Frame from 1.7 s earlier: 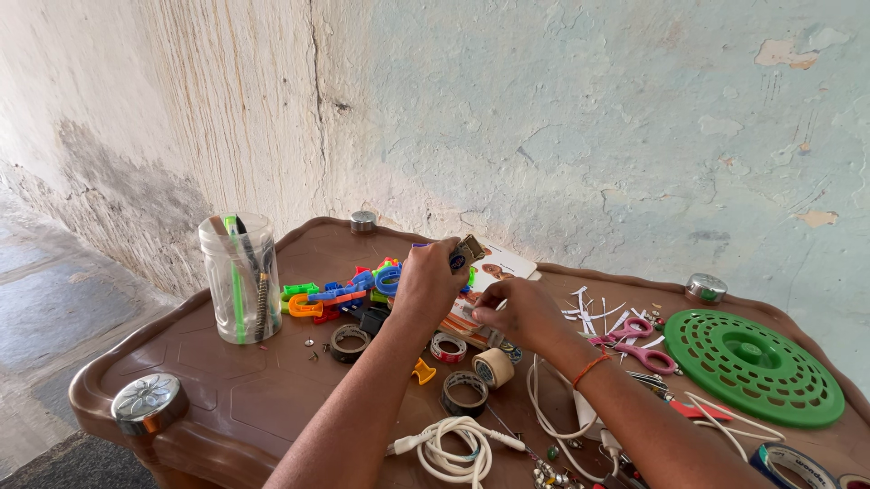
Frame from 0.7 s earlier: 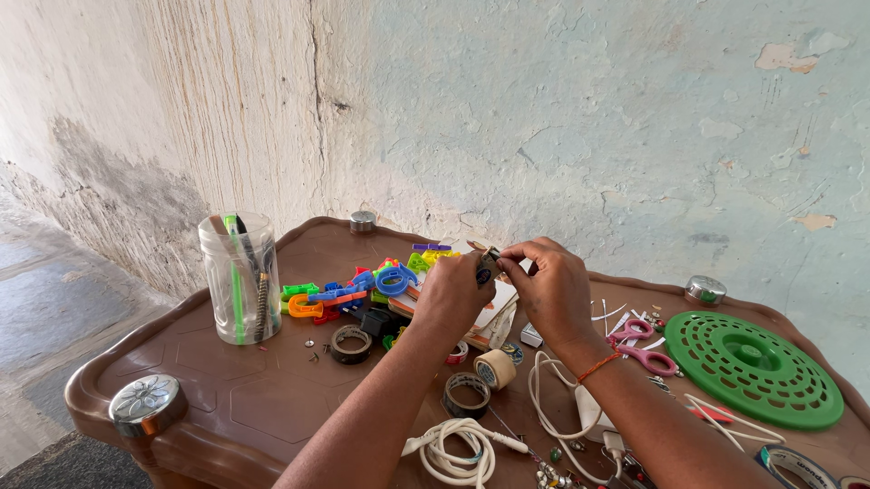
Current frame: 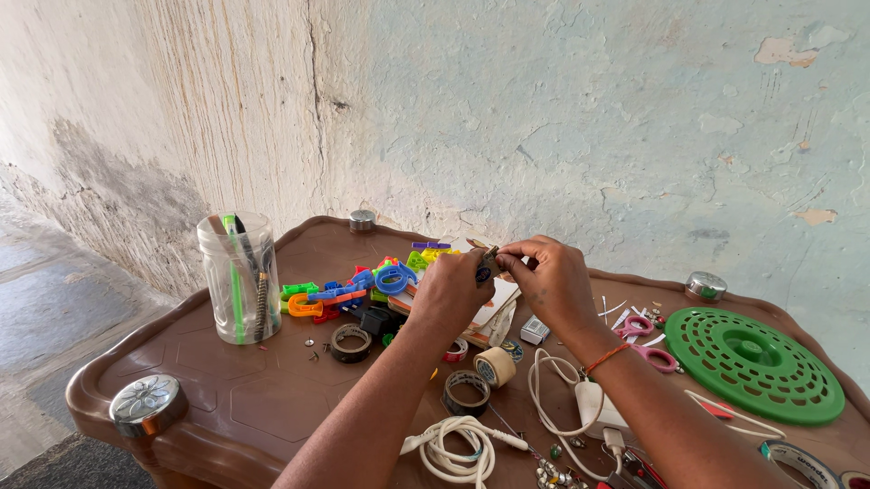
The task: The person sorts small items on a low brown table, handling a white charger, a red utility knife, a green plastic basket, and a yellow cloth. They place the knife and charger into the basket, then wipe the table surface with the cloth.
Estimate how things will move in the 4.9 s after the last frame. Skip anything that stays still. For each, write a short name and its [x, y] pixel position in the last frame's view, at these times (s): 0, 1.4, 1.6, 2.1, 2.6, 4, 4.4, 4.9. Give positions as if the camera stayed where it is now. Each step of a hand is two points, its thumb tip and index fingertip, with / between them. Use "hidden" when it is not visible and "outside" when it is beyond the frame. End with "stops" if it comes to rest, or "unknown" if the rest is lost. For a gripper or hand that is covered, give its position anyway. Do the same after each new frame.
left hand: [490, 281]/[487, 260] [489, 288]/[482, 272] [489, 290]/[481, 275] [483, 279]/[473, 266] [485, 274]/[476, 264] [482, 285]/[479, 269] stops
right hand: [499, 260]/[500, 253] [500, 276]/[509, 265] [496, 279]/[511, 271] [493, 268]/[501, 265] [497, 265]/[496, 257] [496, 277]/[506, 267] [502, 268]/[508, 271] [501, 270]/[512, 271]

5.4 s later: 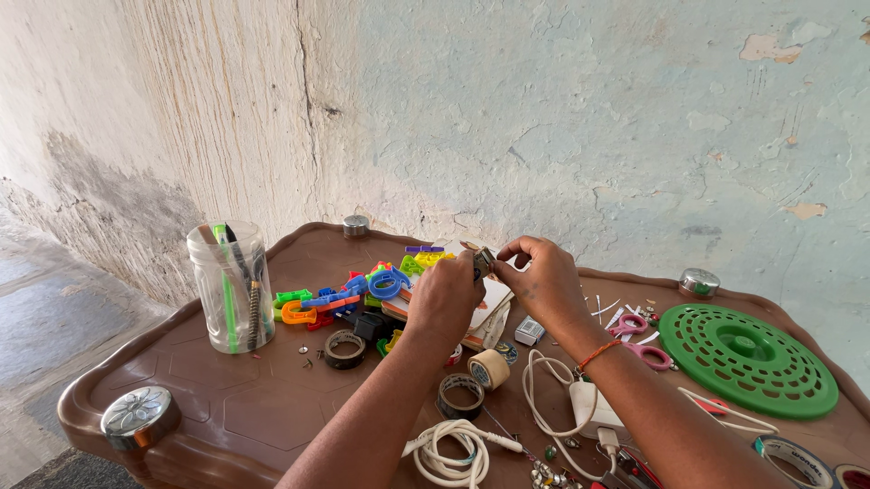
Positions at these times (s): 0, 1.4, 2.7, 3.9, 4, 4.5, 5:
right hand: [491, 267]/[500, 263] [529, 245]/[525, 247] [492, 266]/[496, 263] [495, 257]/[500, 254] [494, 261]/[494, 256] [495, 266]/[485, 258] [496, 268]/[505, 266]

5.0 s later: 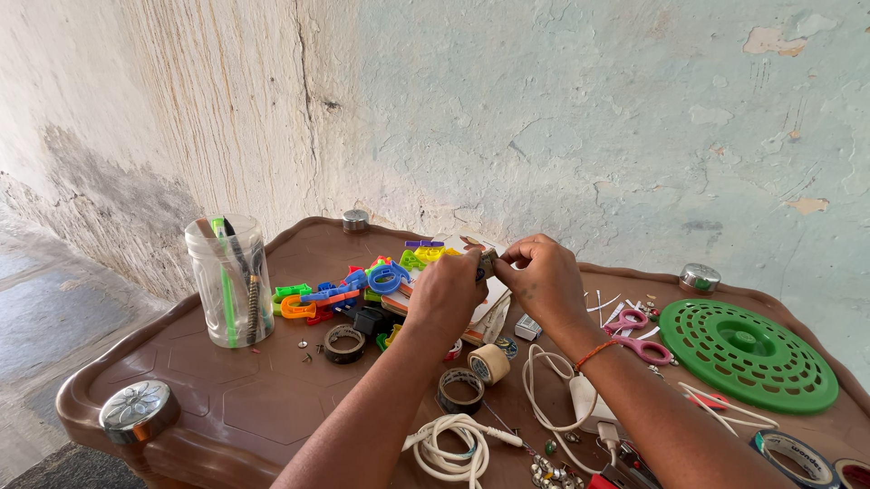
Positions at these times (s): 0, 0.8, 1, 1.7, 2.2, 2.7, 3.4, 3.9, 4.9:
small metal stapler: [485, 264] [483, 262] [488, 264] [462, 253] [472, 259] [478, 266] stops
left hand: [482, 282]/[476, 272] [480, 281]/[476, 265] [486, 281]/[478, 269] [460, 274]/[448, 264] [469, 281]/[461, 271] [479, 295]/[467, 278] stops
right hand: [495, 265]/[504, 263] [495, 264]/[502, 267] [495, 263]/[510, 267] [486, 301]/[471, 296] [495, 254]/[485, 248] [490, 263]/[489, 252] [492, 260]/[492, 254] [492, 259]/[493, 258] [488, 266]/[491, 258]

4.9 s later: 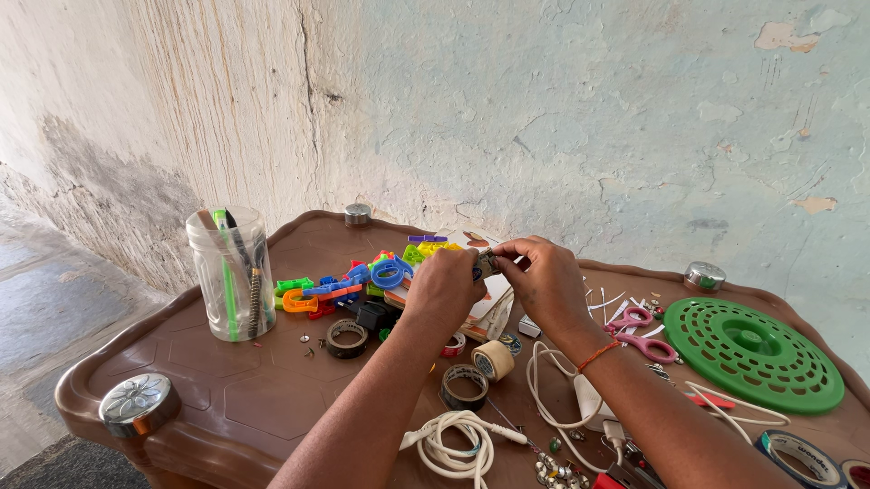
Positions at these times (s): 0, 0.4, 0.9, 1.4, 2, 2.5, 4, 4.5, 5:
small metal stapler: [485, 264] [486, 265] [484, 265] [482, 260] [492, 244] [510, 252] [501, 276] [491, 261] [486, 258]
blue and white staple box: [529, 326] [529, 326] [529, 326] [529, 326] [529, 326] [529, 326] [547, 257] [532, 265] [532, 268]
left hand: [484, 290]/[470, 274] [485, 291]/[471, 275] [483, 288]/[470, 277] [481, 283]/[477, 265] [496, 260]/[485, 255] [505, 252]/[495, 232] [497, 273]/[488, 264] [486, 259]/[491, 250] [515, 262]/[502, 269]
right hand: [493, 261]/[496, 253] [496, 262]/[499, 257] [492, 267]/[492, 259] [519, 257]/[499, 245] [506, 247]/[499, 236] [520, 245]/[516, 239] [565, 229]/[534, 250] [555, 245]/[517, 254] [538, 247]/[510, 254]

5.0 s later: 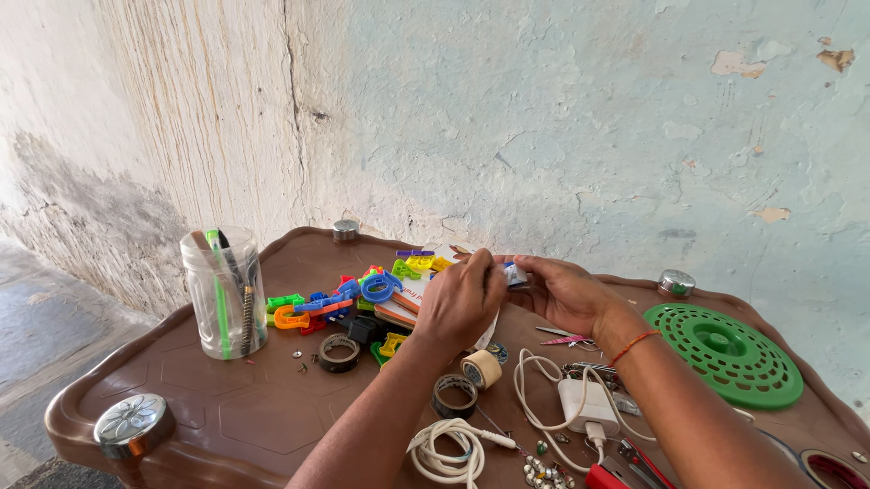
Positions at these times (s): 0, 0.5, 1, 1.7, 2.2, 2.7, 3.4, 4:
small metal stapler: [470, 266] [465, 262] [465, 272] [468, 280] [479, 286] [480, 280] stops
blue and white staple box: [514, 274] [513, 295] hidden hidden [519, 318] stops
left hand: [498, 269]/[486, 276] [478, 264]/[473, 255] [476, 289]/[474, 254] [473, 299]/[478, 241] [480, 309]/[484, 244] [487, 301]/[478, 237] [482, 291]/[472, 228] [484, 292]/[475, 225]
right hand: [519, 254]/[493, 262] [516, 277]/[507, 290] [507, 335]/[503, 330] [501, 361]/[502, 349] [497, 272]/[497, 271] [490, 275]/[492, 267] [488, 273]/[487, 266] [487, 276]/[494, 275]

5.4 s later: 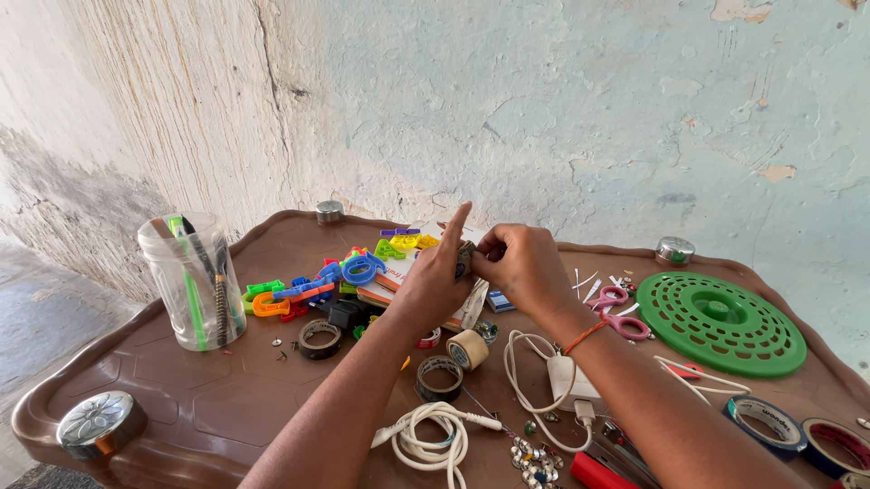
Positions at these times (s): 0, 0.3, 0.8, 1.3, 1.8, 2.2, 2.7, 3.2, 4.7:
small metal stapler: [465, 258] [468, 257] [461, 255] [451, 247] [457, 255] [458, 255] [450, 252] [449, 253] [463, 264]
left hand: [467, 278]/[460, 202] [469, 278]/[466, 201] [461, 274]/[454, 204] [463, 260]/[451, 188] [462, 271]/[453, 203] [462, 272]/[458, 212] [455, 272]/[430, 214] [456, 274]/[431, 213] [472, 289]/[456, 234]
right hand: [472, 255]/[483, 254] [477, 254]/[492, 253] [474, 258]/[471, 252] [468, 250]/[461, 244] [464, 255]/[470, 239] [464, 253]/[468, 245] [488, 325]/[493, 313] [477, 272]/[475, 270] [471, 255]/[474, 253]

